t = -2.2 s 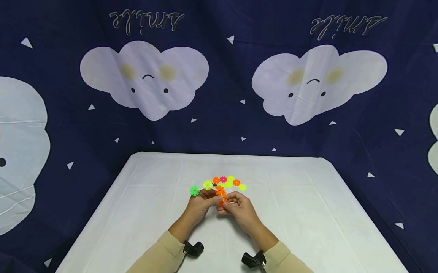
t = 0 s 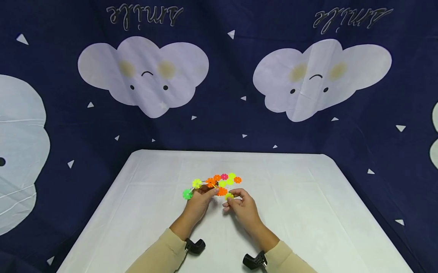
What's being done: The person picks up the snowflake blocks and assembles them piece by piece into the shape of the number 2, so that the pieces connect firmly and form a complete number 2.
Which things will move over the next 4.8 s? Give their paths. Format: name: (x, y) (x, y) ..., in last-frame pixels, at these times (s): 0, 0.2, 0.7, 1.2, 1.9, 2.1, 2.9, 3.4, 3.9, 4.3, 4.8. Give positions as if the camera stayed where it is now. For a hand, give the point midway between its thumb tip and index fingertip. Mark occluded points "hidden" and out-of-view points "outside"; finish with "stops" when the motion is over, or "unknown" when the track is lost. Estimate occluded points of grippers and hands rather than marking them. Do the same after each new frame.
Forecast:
yellow snowflake block: (229, 196) (224, 200) (221, 200) (220, 199) (219, 199) (219, 199) (219, 199) (221, 199) stops
right hand: (229, 197) (223, 201) stops

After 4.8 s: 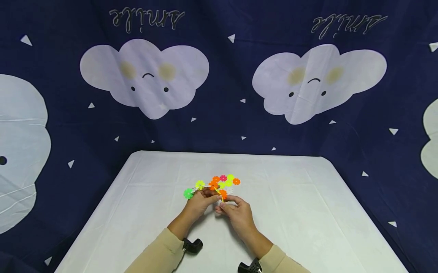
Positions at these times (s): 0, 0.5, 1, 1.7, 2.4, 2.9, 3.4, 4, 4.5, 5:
white snowflake block: (231, 191) (231, 191) (231, 191) (230, 191) (229, 194) (221, 202) stops
left hand: (219, 196) (221, 196) (217, 192) (216, 191) (215, 189) (211, 188) (211, 188) (217, 192) stops
right hand: (221, 202) (221, 202) (220, 205) (231, 193) (231, 195) (219, 204) stops

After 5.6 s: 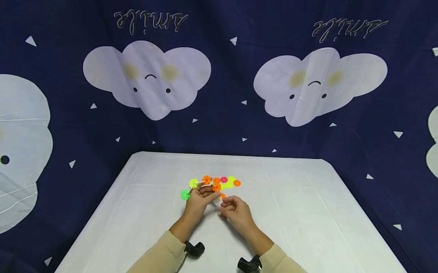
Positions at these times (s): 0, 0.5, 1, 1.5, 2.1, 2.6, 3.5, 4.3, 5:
orange snowflake block: (222, 196) (222, 196) (223, 197) (226, 198) (223, 201) (220, 206) (218, 206) (220, 204) (222, 201)

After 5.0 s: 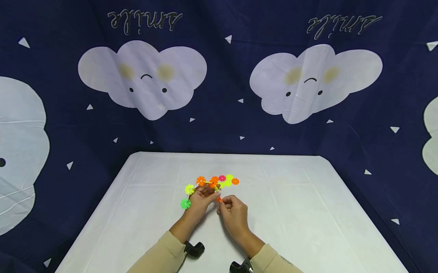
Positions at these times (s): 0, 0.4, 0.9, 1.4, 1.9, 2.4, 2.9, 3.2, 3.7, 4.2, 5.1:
chain of joined snowflake blocks: (190, 190) (196, 196) (195, 190) (192, 189) (190, 189) (186, 186) (186, 185) stops
orange snowflake block: (214, 183) (215, 181) (216, 181) (214, 181) (212, 178) (207, 176) stops
yellow snowflake block: (218, 187) (219, 186) (219, 186) (218, 185) (216, 184) (211, 182) stops
left hand: (216, 191) (220, 191) (218, 189) (216, 189) (213, 187) (208, 183) stops

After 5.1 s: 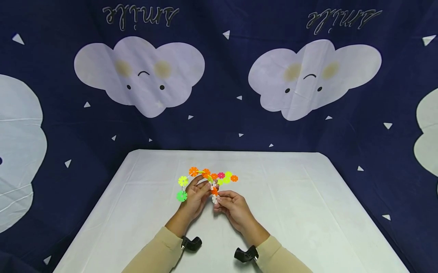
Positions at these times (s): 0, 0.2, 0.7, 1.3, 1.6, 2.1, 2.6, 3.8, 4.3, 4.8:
chain of joined snowflake blocks: (183, 181) (183, 181) (183, 181) (184, 178) (183, 178) (182, 177) (177, 176) (175, 175) stops
orange snowflake block: (206, 173) (206, 173) (206, 173) (209, 174) (207, 174) (206, 173) (200, 170) (198, 169) stops
yellow snowflake block: (210, 179) (210, 179) (211, 179) (213, 180) (211, 180) (209, 179) (204, 176) (202, 174) stops
white snowflake block: (214, 185) (213, 185) (214, 185) (215, 187) (214, 186) (212, 185) (207, 182) (205, 180) stops
orange snowflake block: (215, 191) (215, 191) (215, 191) (215, 193) (215, 192) (213, 191) (209, 188) (207, 186) stops
white snowflake block: (216, 199) (215, 199) (216, 199) (216, 201) (215, 200) (213, 199) (211, 194) (209, 192) stops
left hand: (208, 181) (208, 181) (208, 182) (210, 183) (210, 182) (208, 181) (203, 177) (200, 175) stops
right hand: (217, 197) (218, 197) (219, 198) (219, 199) (218, 198) (216, 198) (217, 196) (212, 189) (218, 192) (217, 196)

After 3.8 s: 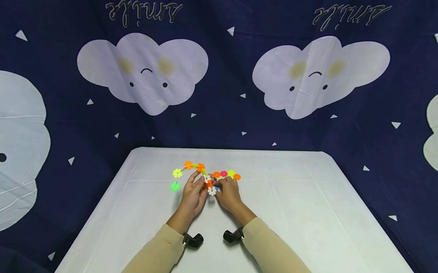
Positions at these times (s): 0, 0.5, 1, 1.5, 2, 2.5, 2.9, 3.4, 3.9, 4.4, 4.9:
chain of joined snowflake blocks: (177, 173) (175, 173) (175, 174) (176, 175) (181, 178) (178, 180) (179, 178) (180, 178) (182, 178) stops
left hand: (203, 174) (201, 173) (201, 173) (202, 173) (206, 176) (211, 180) (210, 180) stops
right hand: (215, 188) (220, 191) (220, 195) stops

